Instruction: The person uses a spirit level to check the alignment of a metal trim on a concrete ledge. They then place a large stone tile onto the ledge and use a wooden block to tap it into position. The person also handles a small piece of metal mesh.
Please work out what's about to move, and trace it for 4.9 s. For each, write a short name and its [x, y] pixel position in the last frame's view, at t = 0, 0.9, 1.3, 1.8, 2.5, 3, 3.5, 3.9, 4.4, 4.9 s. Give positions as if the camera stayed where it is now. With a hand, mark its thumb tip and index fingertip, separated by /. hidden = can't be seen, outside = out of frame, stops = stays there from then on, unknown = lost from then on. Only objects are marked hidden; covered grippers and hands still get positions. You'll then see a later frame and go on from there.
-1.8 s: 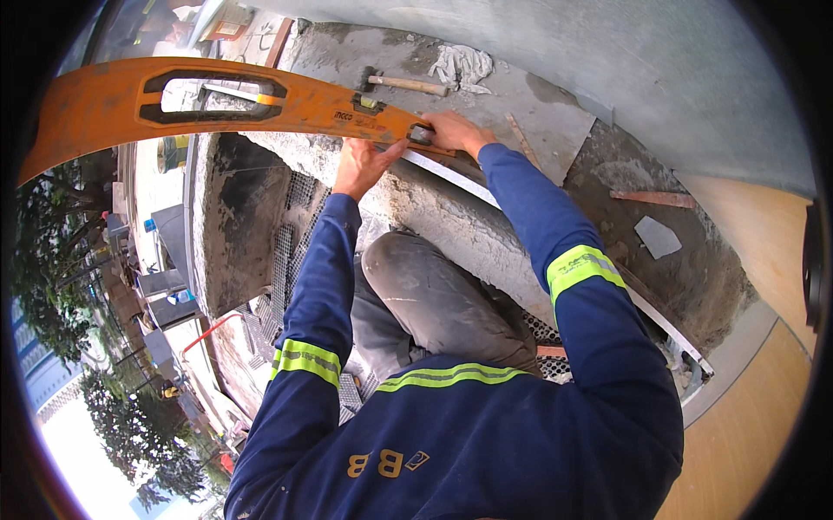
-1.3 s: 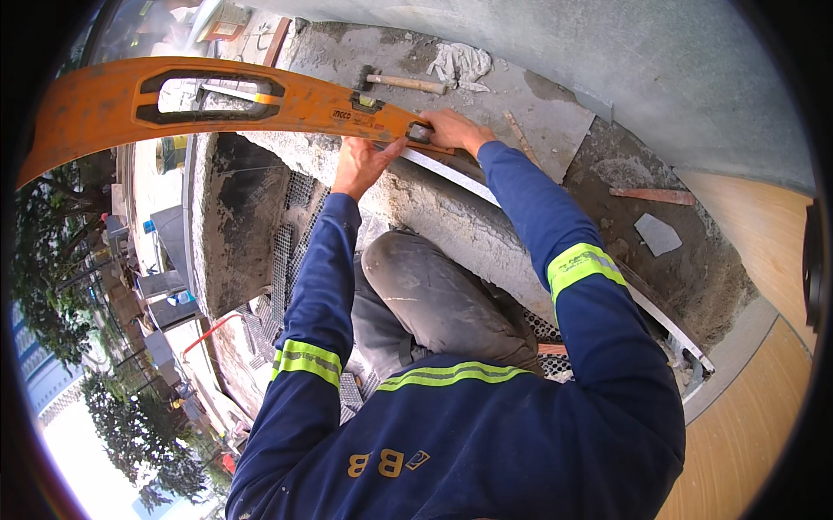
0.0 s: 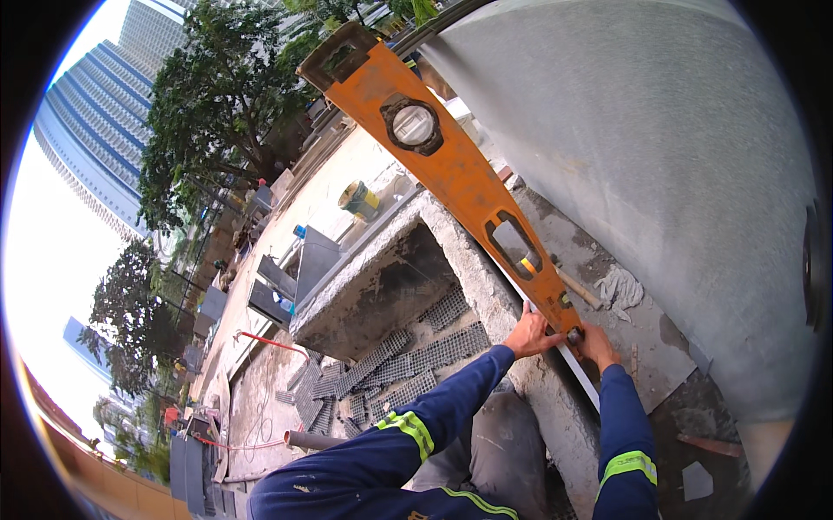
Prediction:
orange spirit level: [484, 205] [604, 244] [639, 283] [634, 271] [684, 197] [666, 277] stops
large dark gray stone tile: [562, 351] [567, 358] [573, 368] [570, 361] [553, 338] [546, 316] [574, 357] [575, 357] [545, 314] [572, 343]
left hand: [563, 336]/[567, 317] [564, 344]/[561, 330] [564, 368]/[560, 335] [565, 370]/[560, 337] [567, 368]/[561, 337] [572, 345]/[572, 337] [560, 359]/[577, 338] [555, 362]/[578, 340] [570, 341]/[572, 337] [562, 334]/[553, 319]
right hand: [575, 336]/[576, 327] [617, 315]/[625, 309] [637, 322]/[645, 321] [630, 317]/[638, 323] [633, 317]/[641, 321] [641, 352]/[651, 349] [653, 474]/[674, 458] unknown

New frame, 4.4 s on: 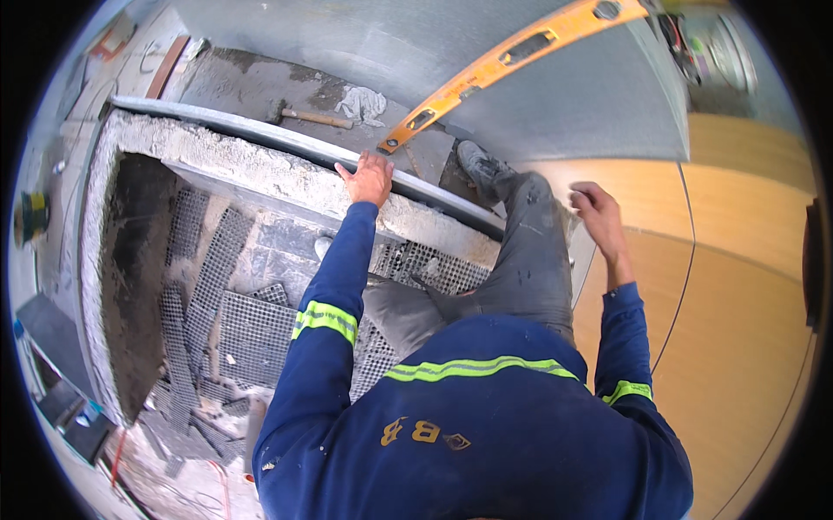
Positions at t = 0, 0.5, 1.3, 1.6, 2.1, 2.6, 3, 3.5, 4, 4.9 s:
large dark gray stone tile: [345, 156] [393, 167] [344, 199] [336, 194] stops
left hand: [390, 165]/[381, 162] [378, 164]/[364, 156] [375, 173]/[339, 161] [373, 169]/[339, 163] [374, 164]/[347, 161] stops
right hand: [579, 196]/[573, 189] [442, 182]/[442, 187] [429, 212]/[431, 220] stops

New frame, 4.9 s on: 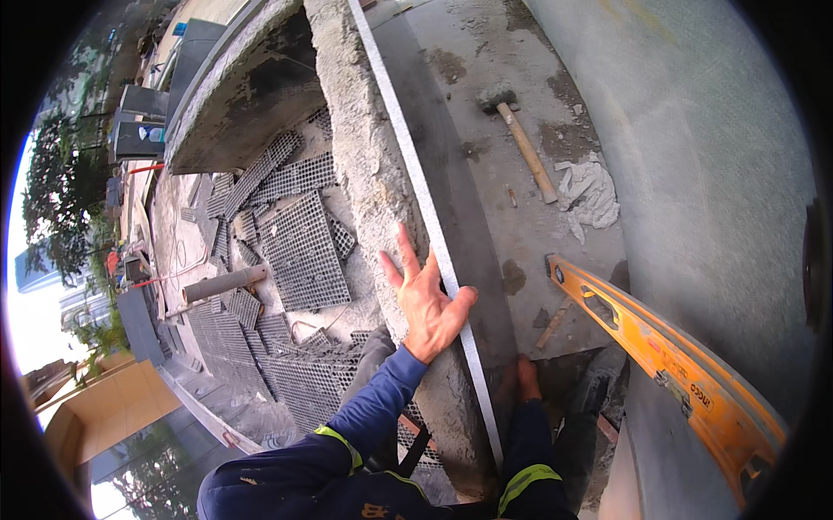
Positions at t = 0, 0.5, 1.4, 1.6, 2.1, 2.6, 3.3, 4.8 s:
orange spirit level: [670, 357] [670, 357] [670, 357] [670, 357] [670, 357] [670, 357] [708, 359] [464, 250]
large dark gray stone tile: [459, 244] [460, 242] [466, 259] [456, 247] [462, 233] [462, 251] [469, 254] [499, 337]
left hand: [469, 292]/[456, 242] [475, 291]/[456, 241] [475, 286]/[435, 228] [484, 289]/[433, 213] [483, 345]/[493, 318] [443, 345]/[488, 320] [456, 342]/[497, 319] [477, 296]/[503, 247]
right hand: [520, 353]/[515, 363] [524, 352]/[521, 359] [504, 366]/[506, 359] [505, 378]/[510, 375] [536, 401]/[546, 382] [545, 510]/[567, 493] [733, 432]/[755, 412] [429, 455]/[523, 461]

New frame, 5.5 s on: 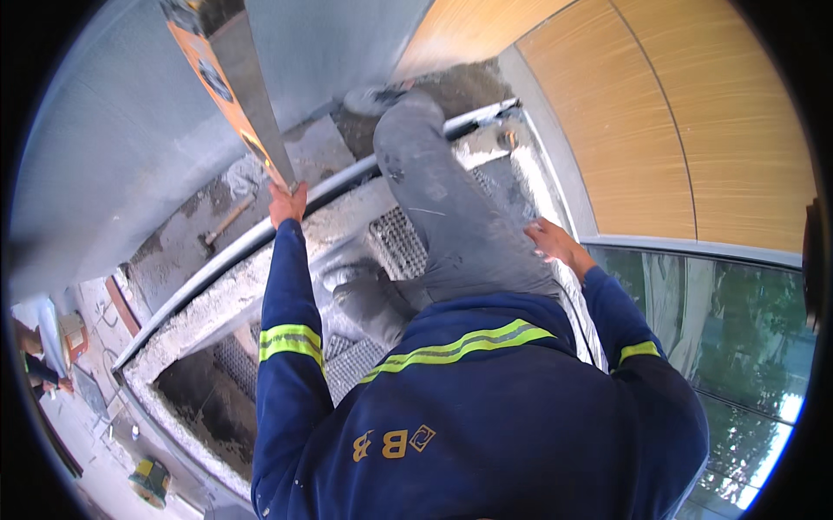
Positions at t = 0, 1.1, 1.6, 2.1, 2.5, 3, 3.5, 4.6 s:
orange spirit level: [254, 130] [205, 182] [251, 210] [226, 253] [157, 307] [158, 262] [153, 262] [151, 260]
left hand: [305, 184]/[273, 183] [304, 192]/[286, 201] [299, 188]/[280, 185] [291, 198]/[274, 188] [291, 209]/[274, 206] [296, 195]/[281, 199] stops
right hand: [530, 231]/[532, 230] [370, 143]/[361, 140] [303, 193]/[281, 184] [293, 195]/[277, 195] stops

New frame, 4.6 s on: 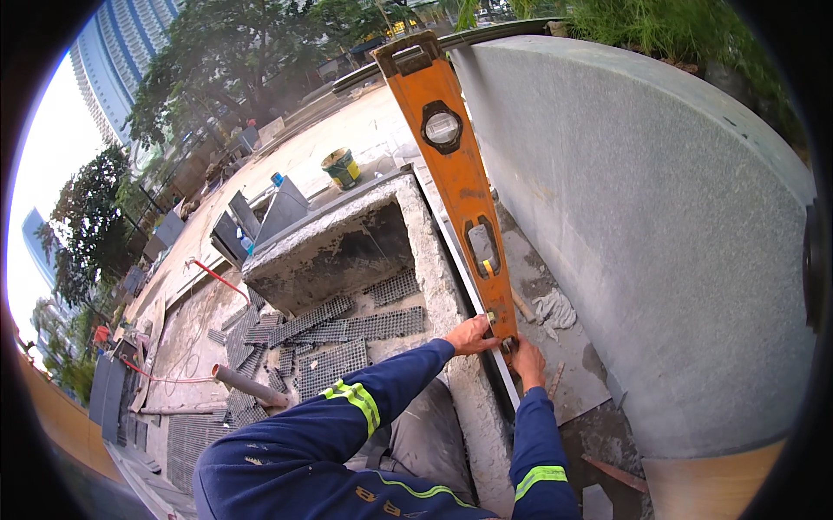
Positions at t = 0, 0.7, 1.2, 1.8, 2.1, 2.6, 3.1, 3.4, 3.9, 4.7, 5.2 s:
orange spirit level: [470, 203] [420, 185] [449, 295] [445, 328] [446, 327] [448, 327] [453, 326] [443, 321] [436, 322] [475, 219] [475, 218]
large dark gray stone tile: [497, 359] [498, 366] [509, 373] [506, 364] [506, 364] [506, 363] [507, 360] [505, 364] [504, 366] [499, 361] [498, 360]
left hand: [499, 343]/[502, 327] [496, 341]/[502, 331] [495, 346]/[497, 341] [489, 354]/[492, 345] [488, 353]/[492, 344] [490, 352]/[494, 342] [493, 350]/[498, 341] [490, 352]/[493, 345] [483, 358]/[493, 348] [500, 343]/[506, 324] [499, 344]/[505, 326]
right hand: [511, 342]/[515, 336] [520, 351]/[513, 337] [553, 354]/[551, 360] [545, 370]/[543, 377] [536, 374]/[534, 381] [533, 370]/[533, 379] [527, 375]/[527, 383] [550, 363]/[549, 371] [530, 374]/[528, 380] [510, 350]/[515, 324] [511, 350]/[515, 327]

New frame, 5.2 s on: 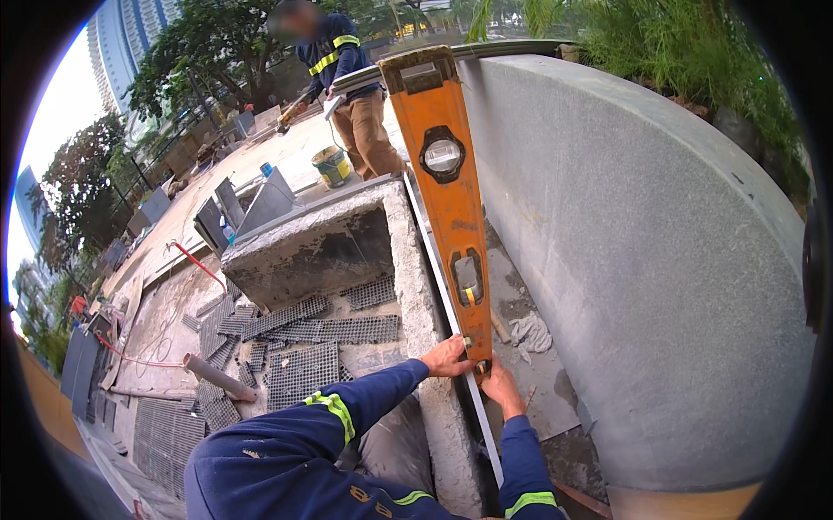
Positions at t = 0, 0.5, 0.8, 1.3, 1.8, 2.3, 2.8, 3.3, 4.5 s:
orange spirit level: [461, 237] [460, 234] [461, 236] [464, 236] [507, 243] [725, 132] [690, 96] [695, 121] [510, 110]
large dark gray stone tile: [470, 381] [470, 382] [470, 381] [471, 382] [461, 338] [472, 378] [458, 334] [460, 334] [465, 344]
left hand: [473, 365]/[480, 347] [473, 364]/[480, 347] [472, 364]/[480, 347] [473, 363]/[481, 346] [479, 375]/[481, 345] [474, 389]/[473, 362] [474, 392]/[477, 362] [474, 392]/[479, 361] [465, 379]/[483, 373]
right hand: [484, 371]/[490, 349] [486, 375]/[490, 349] [483, 371]/[490, 352] [478, 369]/[489, 351] [485, 365]/[489, 346] [725, 215]/[770, 185] [734, 133]/[738, 105] [731, 149]/[739, 136] [464, 76]/[508, 79]

